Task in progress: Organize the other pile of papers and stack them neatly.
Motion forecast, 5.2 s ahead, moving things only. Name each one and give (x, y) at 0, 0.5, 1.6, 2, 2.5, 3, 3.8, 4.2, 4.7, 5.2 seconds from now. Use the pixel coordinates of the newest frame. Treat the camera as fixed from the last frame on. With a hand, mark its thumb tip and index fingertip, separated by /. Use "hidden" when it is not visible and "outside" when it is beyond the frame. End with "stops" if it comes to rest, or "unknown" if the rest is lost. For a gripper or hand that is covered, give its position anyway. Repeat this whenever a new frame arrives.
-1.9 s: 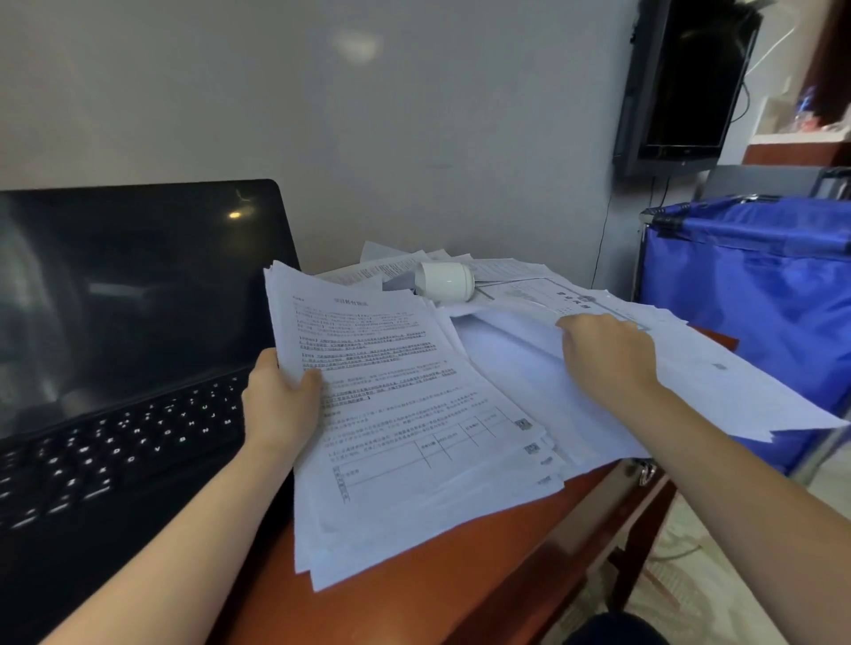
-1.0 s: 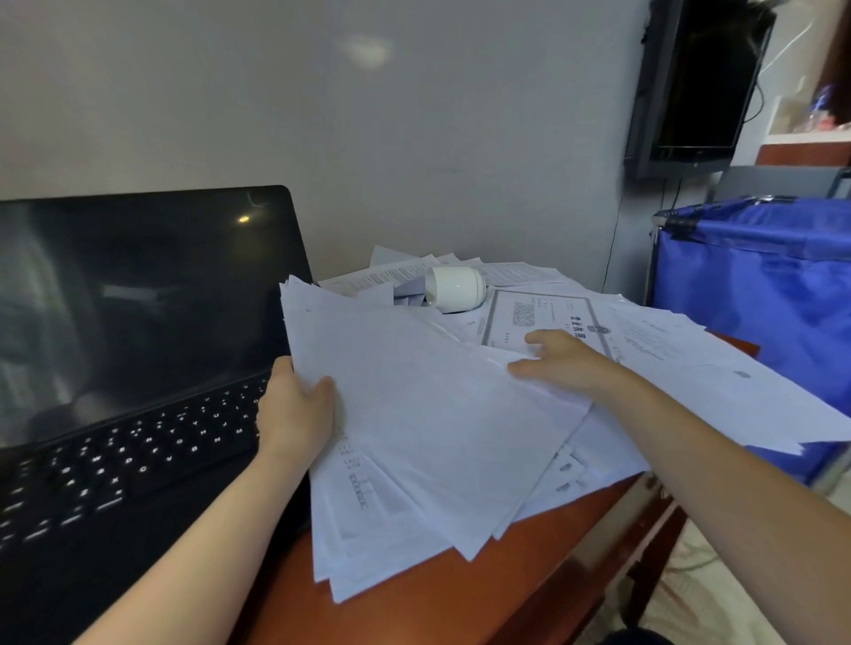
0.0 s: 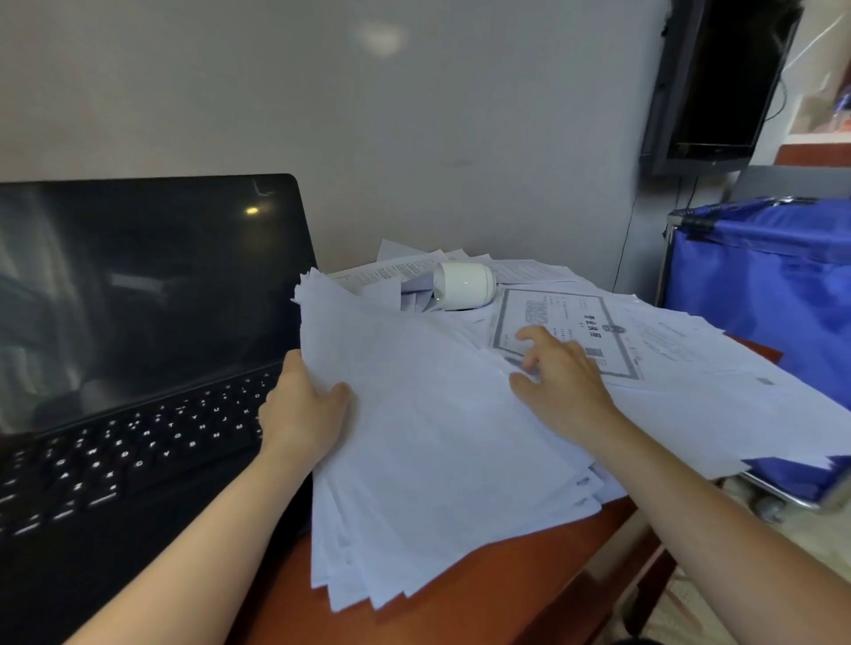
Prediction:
stack of white papers: (425, 439) (427, 439) (425, 446) (408, 428) (399, 430) (402, 436) (407, 445) (414, 447) (416, 446) (404, 442)
certificate with gray border: (561, 328) (565, 327) (421, 412) (402, 401) (396, 406) (396, 406) (365, 433) (348, 442) (333, 463) hidden
blank white sheets: hidden hidden hidden (568, 367) (571, 358) (525, 340) (462, 391) (462, 399) (442, 399) (411, 436)
left hand: (339, 378)/(316, 362) (338, 376)/(317, 363) (346, 371)/(320, 371) (313, 363)/(311, 350) (304, 360)/(305, 352) (300, 370)/(306, 368) (297, 371)/(305, 374) (302, 370)/(306, 372) (303, 369)/(305, 372) (322, 377)/(296, 372)
right hand: (511, 372)/(514, 340) (555, 347)/(557, 371) (512, 390)/(538, 404) (553, 435)/(566, 414) (587, 415)/(581, 413) (589, 357)/(589, 377) (521, 387)/(551, 353) (544, 374)/(561, 382) (561, 373)/(585, 405) (476, 428)/(486, 371)

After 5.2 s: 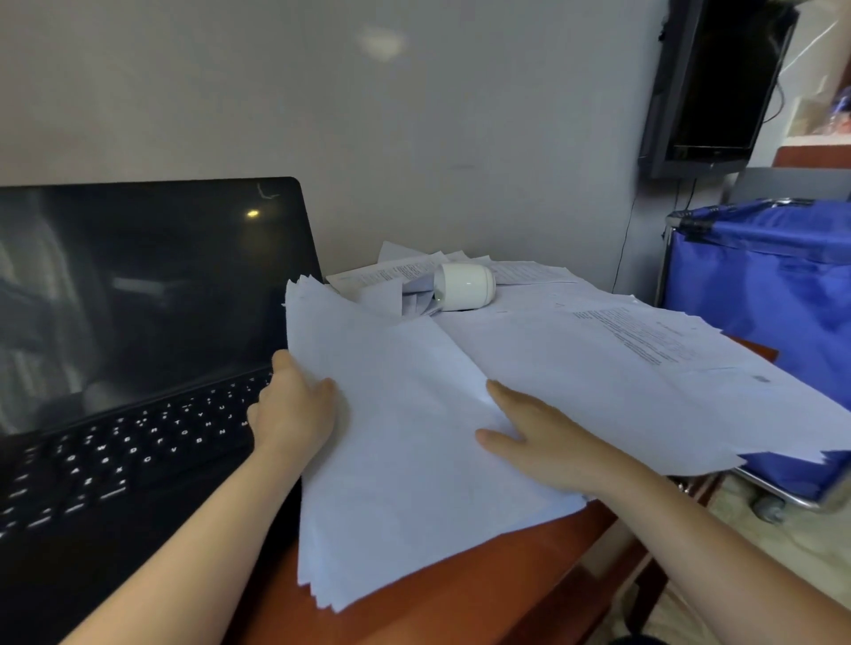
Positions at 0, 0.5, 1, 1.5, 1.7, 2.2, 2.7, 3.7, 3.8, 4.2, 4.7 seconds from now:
stack of white papers: (406, 439) (398, 427) (372, 430) (389, 480) (379, 481) (403, 445) (400, 454) (389, 452) (390, 453) (392, 457) (382, 453)
blank white sheets: (412, 432) (397, 412) (375, 419) hidden hidden hidden hidden hidden hidden hidden hidden
blank white sheet: hidden (580, 389) (556, 371) (382, 377) (382, 426) (402, 422) (400, 428) (394, 430) (394, 431) (392, 428) (387, 426)
left hand: (325, 375)/(299, 370) (301, 348)/(304, 335) (280, 357)/(285, 346) (272, 372)/(286, 387) (295, 353)/(290, 388) (301, 374)/(301, 358) (301, 379)/(300, 362) (293, 378)/(292, 365) (293, 378)/(293, 367) (293, 382)/(292, 373) (286, 379)/(283, 370)
right hand: (477, 425)/(486, 369) (554, 479)/(550, 417) (587, 399)/(588, 420) (452, 432)/(436, 417) (408, 499)/(401, 492) (570, 400)/(599, 371) (591, 387)/(638, 337) (635, 387)/(640, 379) (640, 385)/(642, 376) (640, 397)/(643, 380) (637, 404)/(633, 379)

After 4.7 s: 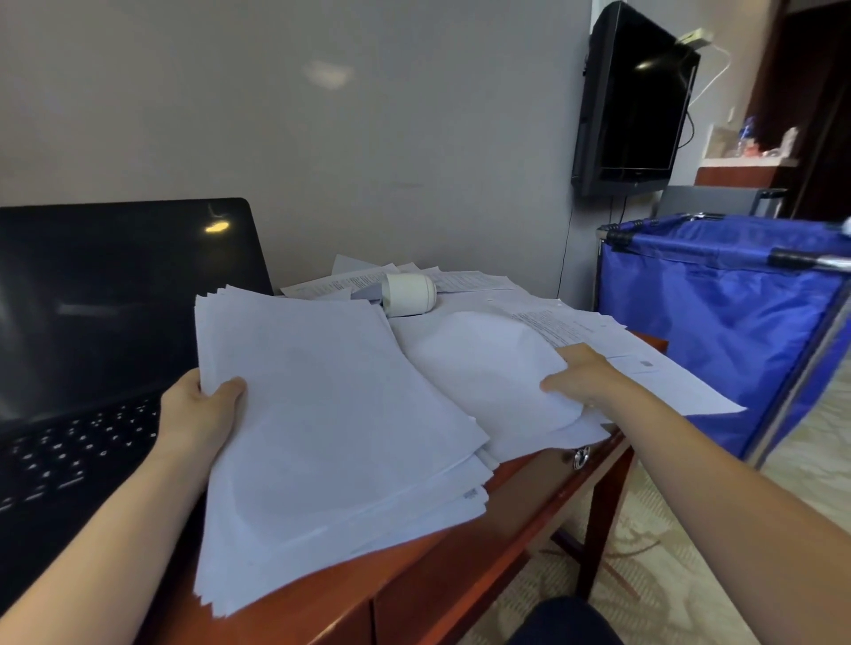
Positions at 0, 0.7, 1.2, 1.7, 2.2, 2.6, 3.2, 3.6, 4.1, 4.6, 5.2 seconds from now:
stack of white papers: (326, 439) (333, 450) (346, 453) (344, 444) (324, 438) (329, 433) (334, 449) (335, 441) (335, 468) (338, 477) (333, 461)
blank white sheets: (492, 376) (398, 333) (352, 412) (344, 411) (328, 412) (329, 409) hidden hidden hidden hidden hidden
blank white sheets: hidden hidden (501, 366) (482, 375) (489, 371) (522, 293) (340, 414) (336, 416) hidden hidden hidden
printed form sheet: hidden hidden hidden hidden hidden hidden (517, 338) (518, 335) (354, 367) (360, 407) (411, 381)
left hand: (236, 376)/(234, 369) (219, 360)/(237, 383) (274, 385)/(237, 393) (260, 389)/(237, 372) (242, 387)/(220, 377) (243, 385)/(227, 374) (256, 393)/(229, 387) (255, 390)/(231, 378) (236, 379)/(241, 388) (234, 349)/(250, 377) (254, 377)/(249, 385)
right hand: (543, 387)/(544, 367) (470, 388)/(459, 378) (432, 416)/(428, 370) (503, 387)/(513, 376) (540, 379)/(539, 366) (567, 317)/(573, 300) (410, 393)/(414, 360) (486, 357)/(486, 355) (393, 406)/(397, 415) (434, 369)/(458, 350) (457, 352)/(452, 353)

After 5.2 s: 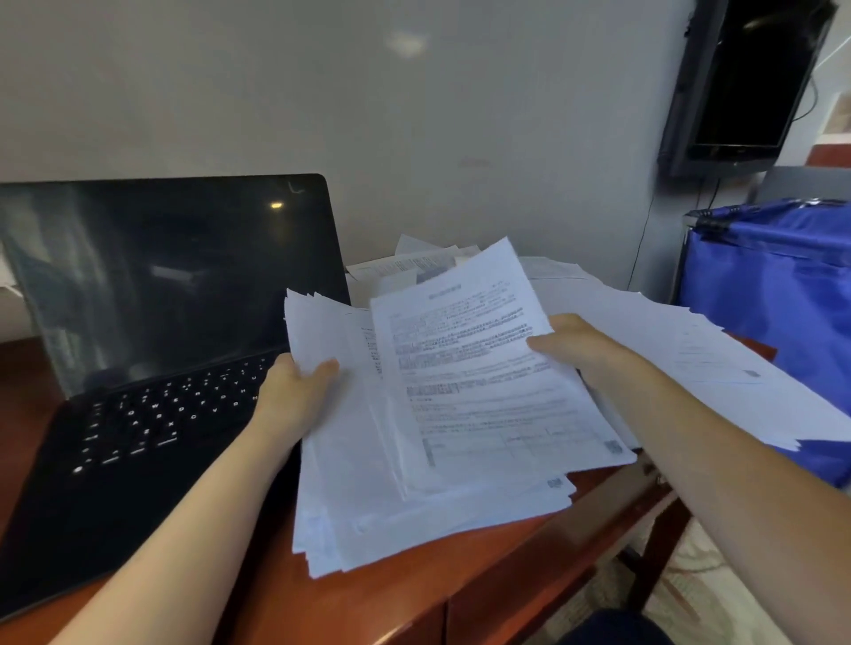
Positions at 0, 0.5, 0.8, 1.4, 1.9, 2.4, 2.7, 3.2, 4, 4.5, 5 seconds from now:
stack of white papers: (399, 446) (414, 441) (413, 441) (413, 436) (409, 444) (409, 436) (415, 435) (399, 420) (405, 431) (409, 459) (414, 442)
printed form sheet: (485, 372) (427, 394) (420, 407) (422, 407) (404, 462) hidden hidden hidden hidden hidden hidden
blank white sheet: hidden (597, 335) (597, 335) (604, 322) (416, 361) (413, 419) (420, 416) (405, 402) (409, 414) hidden hidden
blank white sheets: hidden hidden hidden (553, 363) (553, 363) (553, 363) (540, 369) (543, 316) (603, 301) (442, 380) (430, 440)
left hand: (328, 355)/(321, 362) (304, 364)/(315, 370) (323, 372)/(318, 372) (326, 373)/(310, 365) (328, 369)/(320, 374) (337, 377)/(313, 367) (331, 374)/(321, 363) (314, 358)/(314, 347) (317, 371)/(308, 364) (310, 340)/(308, 367) (332, 372)/(305, 368)
right hand: (533, 344)/(526, 345) (479, 343)/(477, 336) (470, 359)/(474, 343) (577, 336)/(568, 337) (460, 401)/(458, 416) (480, 414)/(464, 420) (561, 379)/(586, 361) (584, 329)/(580, 340) (680, 346)/(667, 330) (524, 382)/(514, 362) (498, 394)/(508, 397)

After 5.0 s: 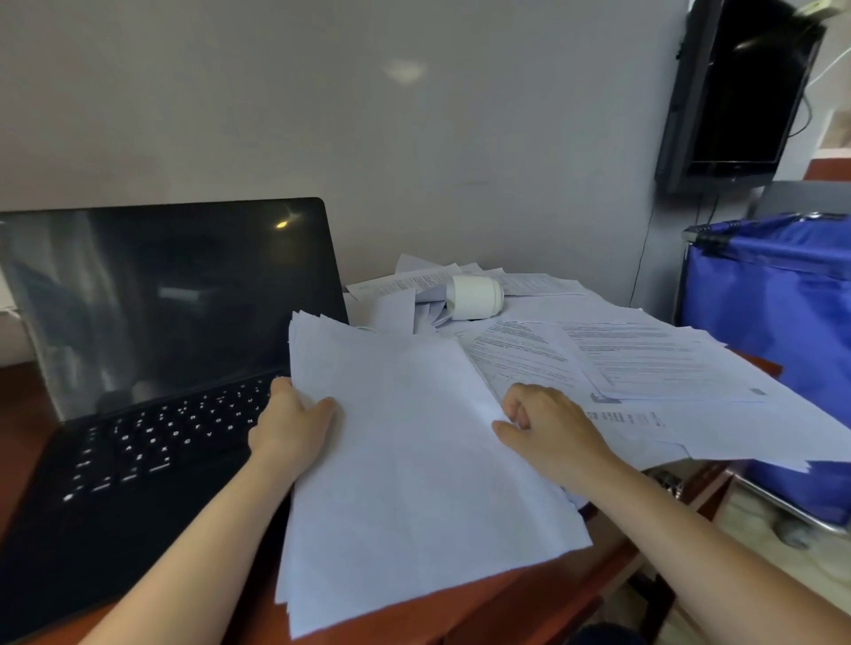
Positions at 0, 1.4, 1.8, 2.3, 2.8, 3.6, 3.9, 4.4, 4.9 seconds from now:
stack of white papers: (412, 465) (399, 444) (368, 449) (380, 469) (400, 458) (409, 408) (448, 414) (451, 434) (460, 441)
blank white sheets: (425, 465) (404, 425) (368, 429) hidden hidden hidden hidden hidden hidden
printed form sheet: (519, 362) (521, 365) (508, 343) (395, 424) (399, 433) (410, 374) (457, 382) (460, 403) (468, 411)
printed form sheet: (652, 359) (652, 359) (652, 359) (652, 359) (652, 359) (652, 354) (630, 352) (631, 350) (627, 357)
left hand: (328, 394)/(301, 391) (314, 400)/(302, 354) (288, 395)/(264, 362) (286, 366)/(286, 374) (320, 398)/(301, 379) (324, 356)/(314, 327) (380, 347)/(374, 327) (393, 356)/(377, 348) (399, 371)/(376, 323)
right hand: (496, 416)/(506, 419) (515, 405)/(524, 387) (556, 362)/(548, 361) (500, 444)/(472, 449) (466, 431)/(451, 422) (606, 366)/(610, 372) (587, 353)/(607, 378) (574, 401)/(599, 399) (583, 388)/(609, 404)

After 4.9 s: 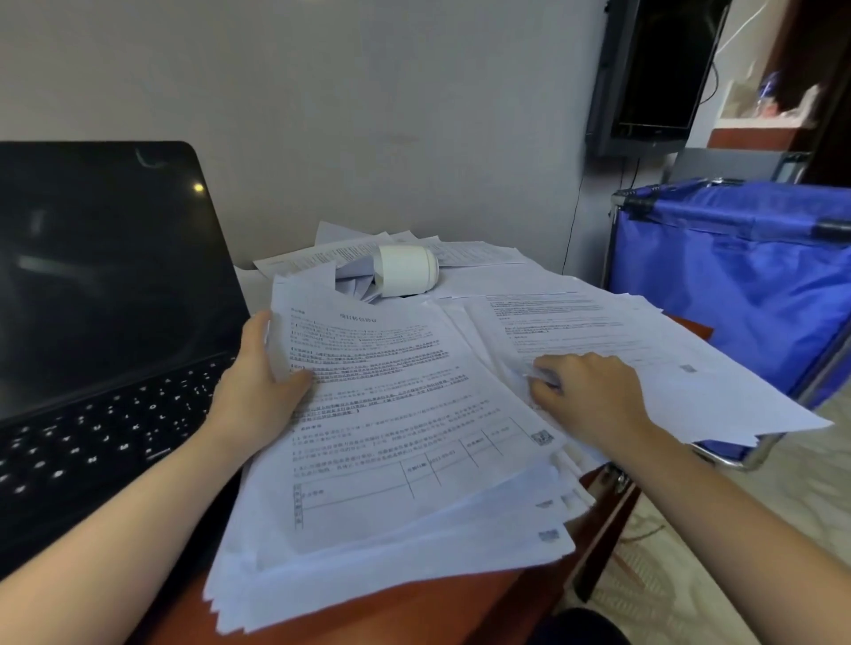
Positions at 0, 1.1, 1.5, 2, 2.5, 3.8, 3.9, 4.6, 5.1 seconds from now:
stack of white papers: (392, 446) (395, 445) (382, 472) (389, 452) (384, 445) (378, 459) (375, 457) (374, 464) (385, 451)
printed form sheet: (399, 412) (396, 410) (375, 464) hidden hidden hidden hidden hidden hidden
printed form sheet: (578, 335) (535, 335) (339, 388) (399, 434) (381, 438) (295, 487) (296, 484) (296, 478) hidden
blank white sheets: hidden hidden hidden (586, 348) (586, 348) (421, 398) (430, 391) (455, 378) (392, 407)
left hand: (312, 368)/(278, 309) (298, 370)/(298, 318) (254, 332)/(282, 352) (280, 376)/(230, 328) (282, 374)/(266, 343) (306, 381)/(243, 321) (307, 382)/(245, 319) (325, 386)/(253, 320) (324, 380)/(239, 318)
right hand: (529, 370)/(557, 386) (573, 343)/(566, 335) (397, 402)/(426, 423) (476, 383)/(489, 352) (508, 413)/(496, 345) (447, 386)/(452, 391) (508, 381)/(519, 377) (579, 364)/(589, 353) (463, 343)/(482, 331)

